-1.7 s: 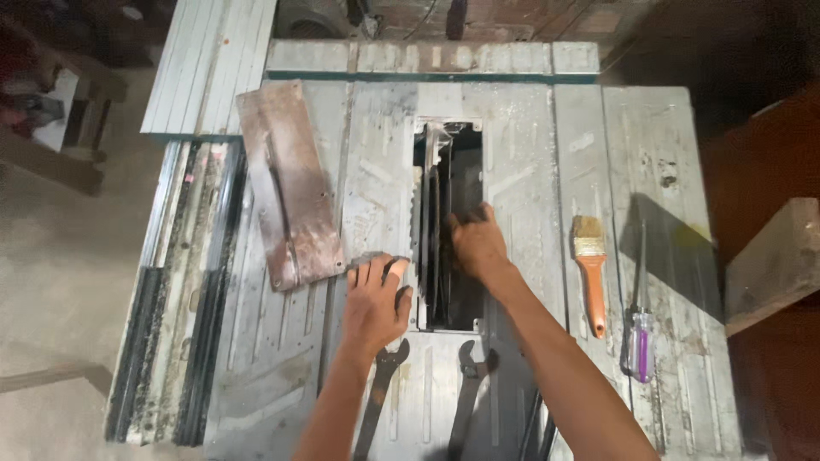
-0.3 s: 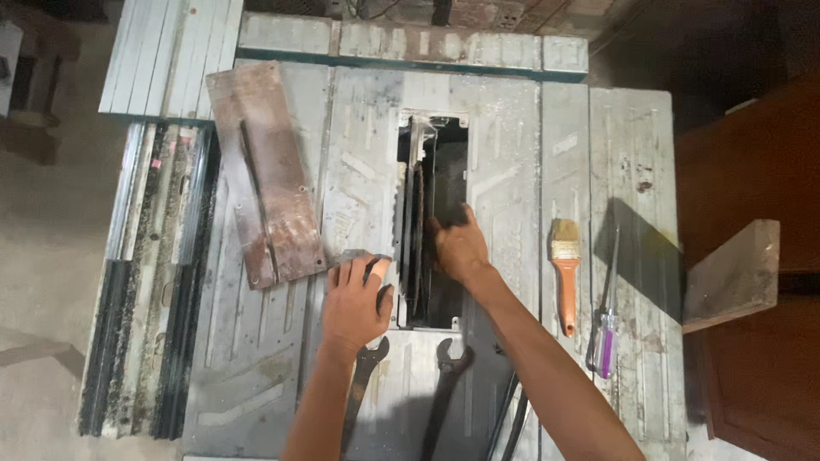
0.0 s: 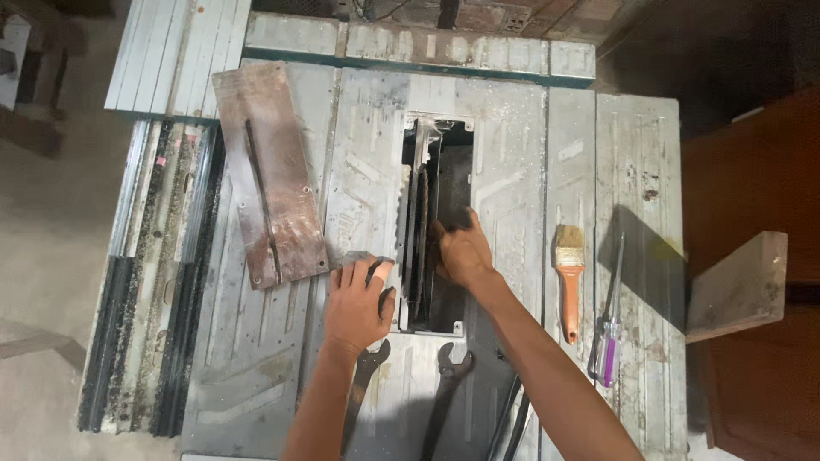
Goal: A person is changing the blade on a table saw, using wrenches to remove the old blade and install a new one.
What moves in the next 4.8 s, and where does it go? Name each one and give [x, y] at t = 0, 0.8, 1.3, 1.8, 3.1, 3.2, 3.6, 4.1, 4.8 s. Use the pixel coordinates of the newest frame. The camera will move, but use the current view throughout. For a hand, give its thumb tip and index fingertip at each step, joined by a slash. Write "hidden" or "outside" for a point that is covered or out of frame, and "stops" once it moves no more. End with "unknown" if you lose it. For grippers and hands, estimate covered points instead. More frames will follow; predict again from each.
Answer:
metal arbor nut: [437, 238] [435, 237] [436, 238] [434, 238] [456, 226] [488, 234] outside hidden outside
left hand: [392, 289]/[388, 267] [392, 290]/[388, 266] [393, 291]/[386, 270] [393, 292]/[387, 268] [397, 290]/[383, 276] [394, 296]/[389, 268] outside unknown
right hand: [443, 270]/[440, 231] [446, 265]/[443, 233] [449, 258]/[452, 253] [441, 261]/[441, 233] [461, 244]/[455, 218] [489, 238]/[481, 223] outside unknown

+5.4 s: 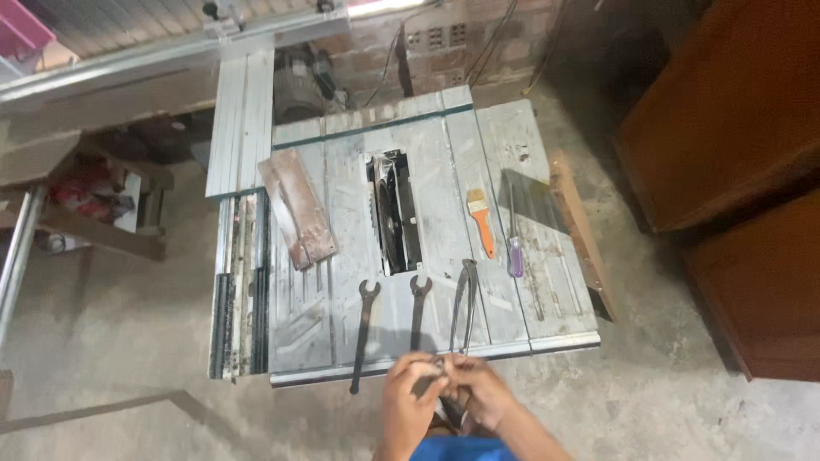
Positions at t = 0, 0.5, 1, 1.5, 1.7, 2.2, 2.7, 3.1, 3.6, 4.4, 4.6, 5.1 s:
metal arbor nut: [438, 365] [408, 226] hidden hidden hidden hidden hidden hidden hidden hidden hidden hidden
left hand: [445, 377]/[438, 375] [318, 305]/[304, 297] [319, 294]/[308, 290] stops
right hand: [442, 365]/[440, 367] [404, 230]/[409, 226] [412, 241]/[400, 206] [410, 239]/[387, 201] [410, 243]/[388, 202] [411, 244]/[400, 207] [413, 242]/[401, 208] [411, 245]/[402, 210] [413, 240]/[402, 209] [417, 229]/[400, 209] stops

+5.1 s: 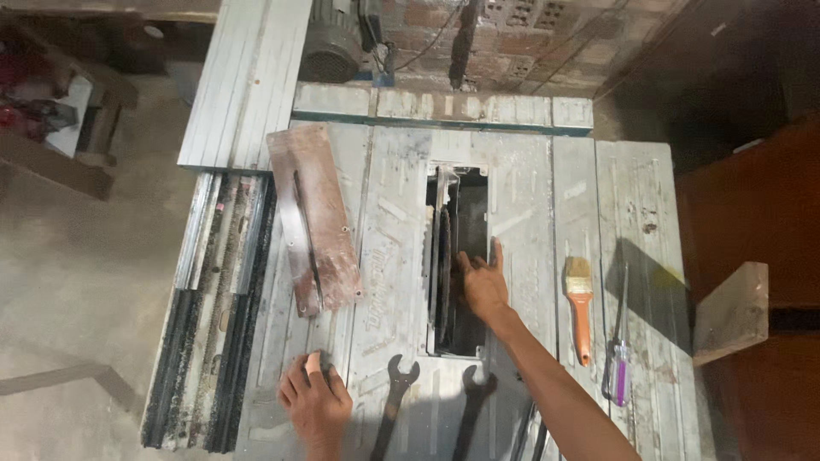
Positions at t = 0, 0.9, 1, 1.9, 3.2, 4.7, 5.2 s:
metal arbor nut: hidden [485, 259] [511, 256] hidden hidden hidden [461, 267]
right hand: [472, 285]/[462, 251] [488, 251]/[480, 255] [523, 243]/[512, 253] [478, 278]/[465, 244] [471, 289]/[460, 257] [472, 282]/[460, 248] [463, 299]/[456, 259]

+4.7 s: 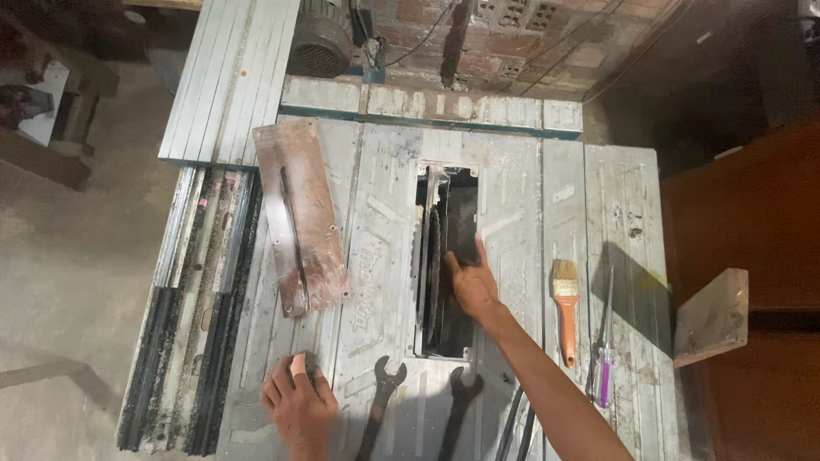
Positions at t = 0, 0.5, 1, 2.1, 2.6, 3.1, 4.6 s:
right hand: [461, 284]/[449, 250] [451, 301]/[445, 261] [448, 301]/[451, 258] [451, 299]/[448, 258] [448, 300]/[449, 258] [450, 301]/[465, 290] [449, 301]/[446, 267]

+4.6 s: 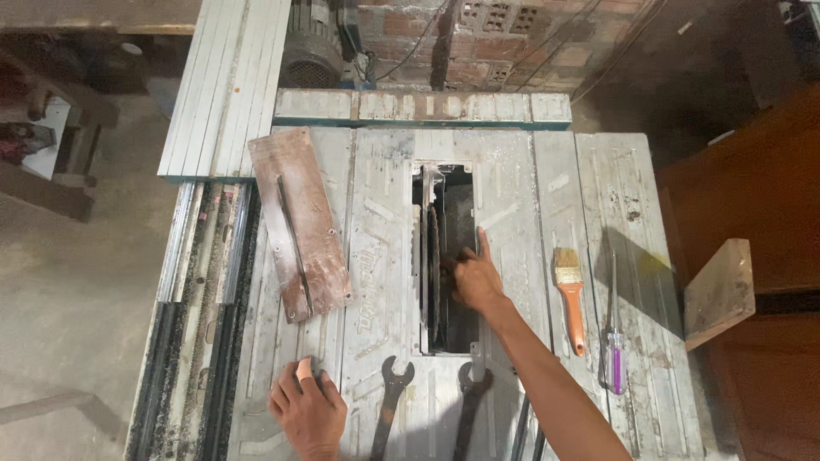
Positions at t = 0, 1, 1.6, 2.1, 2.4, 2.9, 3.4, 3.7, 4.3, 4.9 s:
left hand: [323, 375]/[306, 363] [324, 376]/[307, 362] [324, 375]/[307, 362] [326, 374]/[308, 364] [420, 363]/[405, 342] [443, 327]/[428, 333] [451, 334]/[430, 333] [404, 332]/[396, 324] [409, 329]/[393, 317] [408, 328]/[394, 317]
right hand: [453, 297]/[447, 263] [455, 297]/[468, 290] [453, 296]/[446, 262] [452, 298]/[449, 254] [447, 287]/[449, 256] [455, 289]/[451, 260] [455, 291]/[452, 259] [457, 292]/[461, 269] [456, 291]/[460, 270] [456, 293]/[448, 257]

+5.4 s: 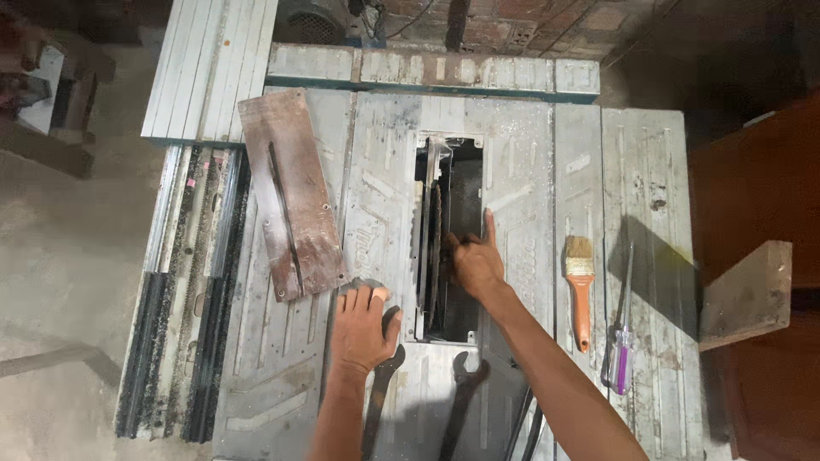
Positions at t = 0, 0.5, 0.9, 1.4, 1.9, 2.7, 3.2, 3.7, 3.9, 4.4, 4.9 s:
metal arbor nut: [448, 248] [449, 249] [446, 245] [448, 245] [448, 249] [448, 246] [445, 247] [447, 249] [445, 247] [448, 243] [448, 228]
left hand: [401, 314]/[386, 302] [400, 317]/[384, 301] [402, 316]/[382, 305] [401, 317]/[383, 306] [397, 317]/[382, 307] [401, 314]/[387, 301] [399, 311]/[386, 300] [401, 313]/[385, 301] [395, 310]/[382, 295] [389, 317]/[384, 301] [391, 333]/[392, 312]
right hand: [456, 273]/[450, 236] [459, 274]/[459, 253] [458, 263]/[461, 247] [458, 271]/[462, 253] [464, 264]/[461, 250] [454, 264]/[453, 237] [451, 265]/[443, 233] [454, 265]/[442, 236] [456, 263]/[441, 233] [451, 272]/[442, 237] [452, 253]/[462, 245]

